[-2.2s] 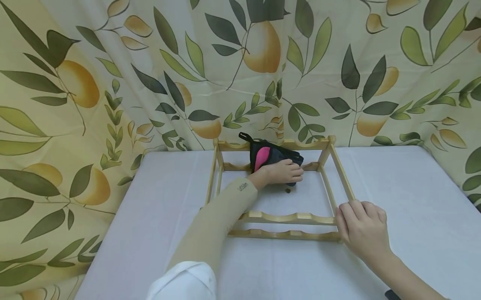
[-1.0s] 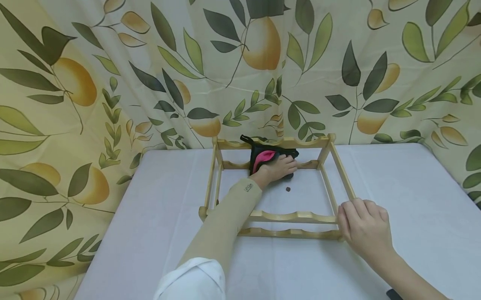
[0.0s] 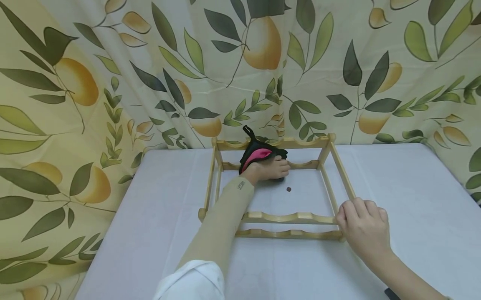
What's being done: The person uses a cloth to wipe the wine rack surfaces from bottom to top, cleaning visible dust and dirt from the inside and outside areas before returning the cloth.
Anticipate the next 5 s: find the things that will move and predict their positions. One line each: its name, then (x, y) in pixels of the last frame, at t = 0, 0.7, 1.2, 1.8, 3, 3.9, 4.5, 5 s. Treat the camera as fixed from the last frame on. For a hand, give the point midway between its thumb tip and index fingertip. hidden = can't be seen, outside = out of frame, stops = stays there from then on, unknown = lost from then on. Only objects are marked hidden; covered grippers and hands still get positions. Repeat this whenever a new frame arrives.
dark cloth with pink lining: (262, 156) (269, 156) (273, 156) (270, 156) (267, 142) (243, 143) (218, 157) (206, 159)
left hand: (290, 171) (296, 176) (300, 176) (298, 176) (303, 165) (285, 162) (260, 170) (249, 171)
right hand: (356, 210) (356, 210) (356, 210) (355, 210) (355, 211) (355, 211) (350, 210) (347, 219)

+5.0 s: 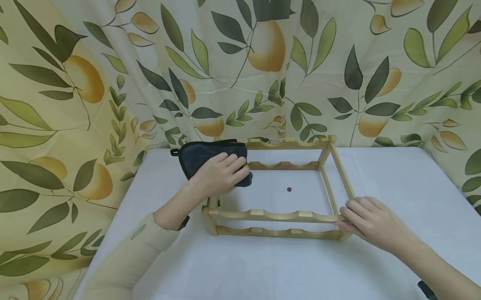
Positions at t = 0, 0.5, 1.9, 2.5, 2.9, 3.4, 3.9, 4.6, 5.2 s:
dark cloth with pink lining: (210, 157) (199, 154) (174, 153) (174, 154) (177, 155) (180, 155) (183, 157) (185, 156) (191, 154)
wooden wine rack: (277, 189) (279, 186) (279, 189) (281, 189) (287, 189) (291, 187) (293, 187) (291, 185) (288, 184)
left hand: (252, 169) (240, 164) (219, 159) (218, 160) (220, 160) (222, 162) (225, 163) (226, 163) (231, 162)
right hand: (348, 218) (342, 226) (346, 210) (347, 211) (345, 222) (336, 231) (320, 239) (297, 231) (290, 230)

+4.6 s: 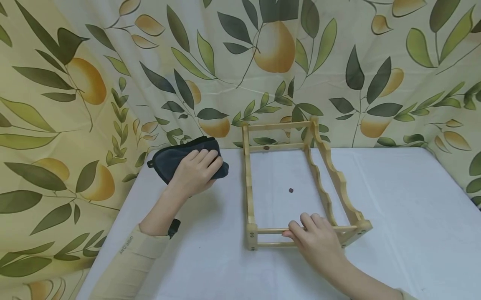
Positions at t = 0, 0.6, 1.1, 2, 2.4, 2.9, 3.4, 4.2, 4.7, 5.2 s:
dark cloth with pink lining: (186, 157) (191, 155) (195, 154) (224, 154) (234, 154) (250, 150) (258, 145) (258, 145) (258, 146) (254, 147)
left hand: (227, 164) (232, 163) (232, 162) (249, 156) (263, 158) (277, 153) (286, 150) (285, 151) (282, 151) (279, 155)
right hand: (298, 233) (291, 231) (319, 220) (336, 229) stops

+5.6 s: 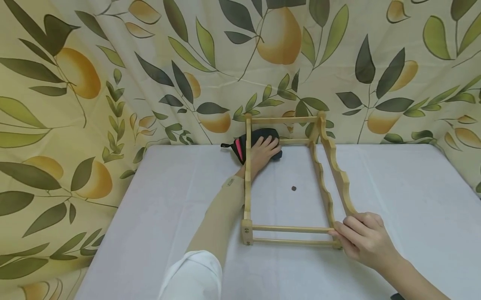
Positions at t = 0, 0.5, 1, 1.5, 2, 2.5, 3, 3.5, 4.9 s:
dark cloth with pink lining: (257, 142) (255, 142) (257, 142) (254, 143) (253, 143) (250, 150) (245, 155) (243, 159) (189, 168)
left hand: (284, 146) (280, 148) (284, 148) (280, 149) (281, 149) (276, 159) (271, 167) (265, 173) (218, 168)

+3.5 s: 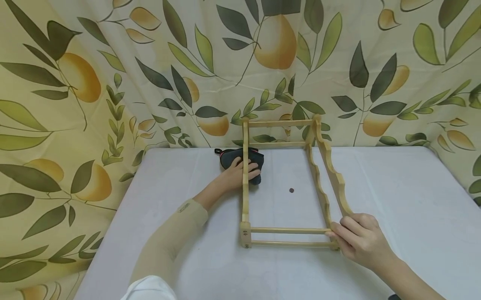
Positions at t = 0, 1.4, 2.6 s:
dark cloth with pink lining: (241, 161) (188, 170) (198, 209)
left hand: (263, 175) (217, 170) (220, 188)

